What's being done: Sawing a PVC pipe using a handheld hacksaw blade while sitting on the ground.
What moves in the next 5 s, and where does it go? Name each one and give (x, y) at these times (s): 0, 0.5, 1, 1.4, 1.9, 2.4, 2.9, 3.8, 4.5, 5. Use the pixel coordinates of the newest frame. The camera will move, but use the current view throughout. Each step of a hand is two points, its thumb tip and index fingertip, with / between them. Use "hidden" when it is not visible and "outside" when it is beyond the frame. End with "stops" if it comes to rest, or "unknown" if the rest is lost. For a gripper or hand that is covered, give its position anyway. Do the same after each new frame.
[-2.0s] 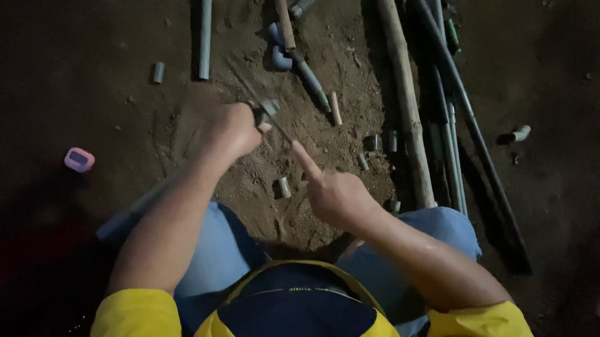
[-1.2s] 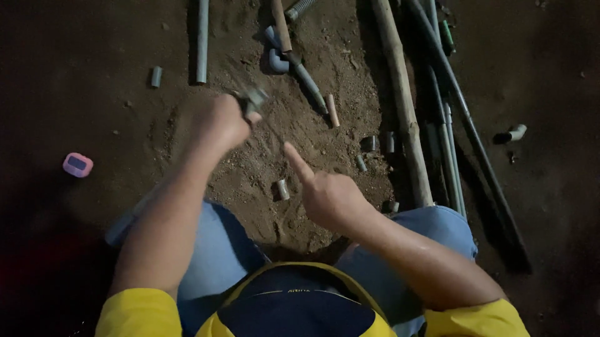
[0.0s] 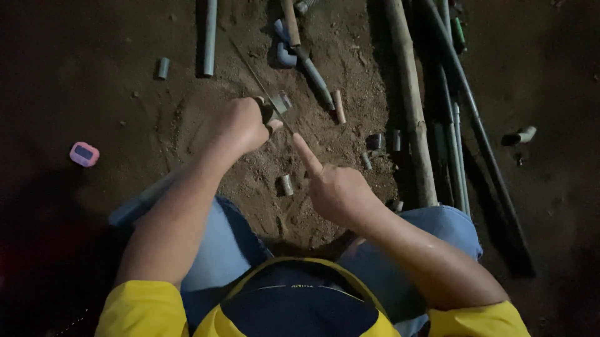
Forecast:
thick grey PVC pipe with a blue end: (172, 178) (167, 181) (174, 178) (167, 181) (176, 176) (254, 108) (243, 100) (204, 161) (203, 166) (199, 163)
hand saw blade with a dark handle: (276, 110) (277, 124) (278, 115) (276, 122) (281, 118) (281, 130) (280, 132) (295, 116) stops
left hand: (271, 127)/(257, 113) (268, 121)/(255, 116) (262, 131)/(255, 118) (254, 125)/(245, 114) (259, 129)/(251, 127) (259, 123)/(241, 122) (257, 119)/(237, 119) (273, 120)/(270, 121) (275, 117)/(271, 123) (277, 117)/(266, 117)
right hand: (313, 179)/(320, 159) (322, 189)/(303, 144) (317, 184)/(312, 151) (321, 193)/(305, 150) (317, 184)/(314, 159) (317, 188)/(292, 139) (320, 192)/(293, 143) (336, 184)/(319, 136) (337, 186)/(321, 134) (332, 182)/(321, 134)

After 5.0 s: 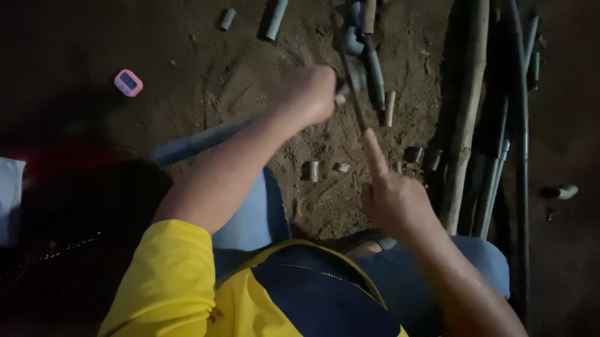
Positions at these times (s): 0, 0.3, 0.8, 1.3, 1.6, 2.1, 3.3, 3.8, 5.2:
thick grey PVC pipe with a blue end: (238, 124) (243, 123) (242, 123) (221, 124) (323, 76) (327, 89) (308, 79) (300, 66) (243, 123)
hand saw blade with a dark handle: (358, 107) (362, 104) (363, 100) (346, 110) (345, 109) (345, 94) (338, 107) (339, 106) (363, 100)
left hand: (331, 100)/(319, 97) (330, 102)/(322, 95) (339, 102)/(326, 95) (319, 90)/(310, 81) (322, 102)/(308, 85) (324, 100)/(301, 101) (310, 96)/(284, 99) (308, 89)/(286, 87) (330, 99)/(328, 100)
right hand: (372, 182)/(377, 131) (374, 180)/(383, 131) (377, 180)/(383, 128) (368, 183)/(378, 175) (366, 184)/(356, 138) (362, 177)/(356, 123) (359, 174)/(346, 121) (359, 184)/(347, 123) (380, 179)/(377, 124)

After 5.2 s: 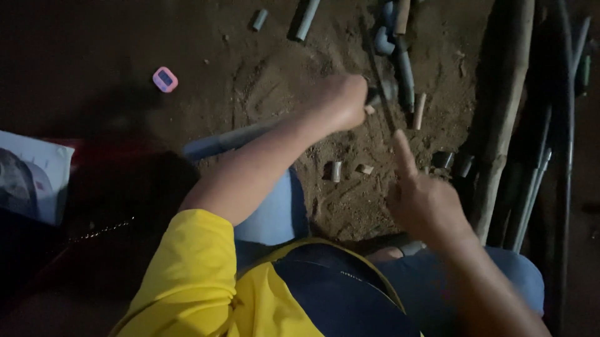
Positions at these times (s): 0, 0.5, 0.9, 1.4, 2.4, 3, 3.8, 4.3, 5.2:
thick grey PVC pipe with a blue end: (266, 126) (259, 122) (261, 126) (258, 125) (251, 132) (237, 131) (327, 90) (211, 143) (250, 166)
hand saw blade with a dark handle: (386, 107) (381, 111) (383, 111) (382, 108) (372, 105) (453, 86) (401, 103) (469, 113) (432, 124)
left hand: (352, 106)/(350, 106) (355, 101)/(344, 96) (355, 107)/(346, 100) (350, 101)/(344, 94) (348, 106)/(339, 95) (353, 91)/(328, 86) (340, 110)/(326, 85) (318, 122)/(295, 112) (269, 170)/(251, 165)
right hand: (401, 186)/(400, 131) (397, 192)/(402, 139) (399, 189)/(406, 136) (394, 188)/(401, 135) (382, 190)/(390, 136) (434, 174)/(472, 118) (408, 165)/(425, 111) (433, 190)/(476, 136) (411, 193)/(443, 151)

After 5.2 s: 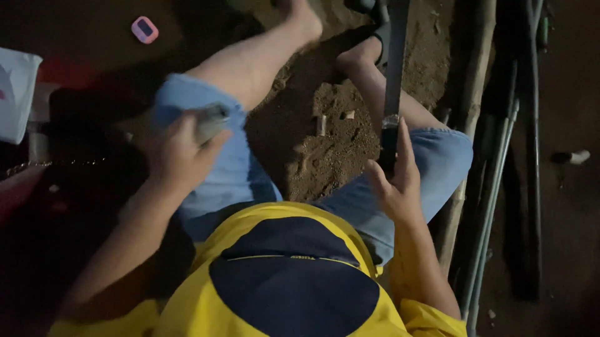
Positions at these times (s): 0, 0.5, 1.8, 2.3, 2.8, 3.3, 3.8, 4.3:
hand saw blade with a dark handle: (394, 84) (340, 119) (287, 107) (284, 94) (282, 88) (286, 106) (281, 87) (287, 105)
left hand: (228, 128)/(210, 123) (273, 95)/(271, 90) (256, 98)/(253, 107) (257, 97)/(254, 108) (258, 94)/(255, 97) (256, 96)/(253, 106) (261, 96)/(260, 96) (259, 95)/(255, 97)
right hand: (370, 157)/(403, 114) (336, 169)/(346, 130) (311, 168)/(301, 129) (306, 158)/(298, 118) (306, 156)/(298, 113) (308, 165)/(299, 122) (305, 152)/(297, 110) (310, 165)/(300, 123)

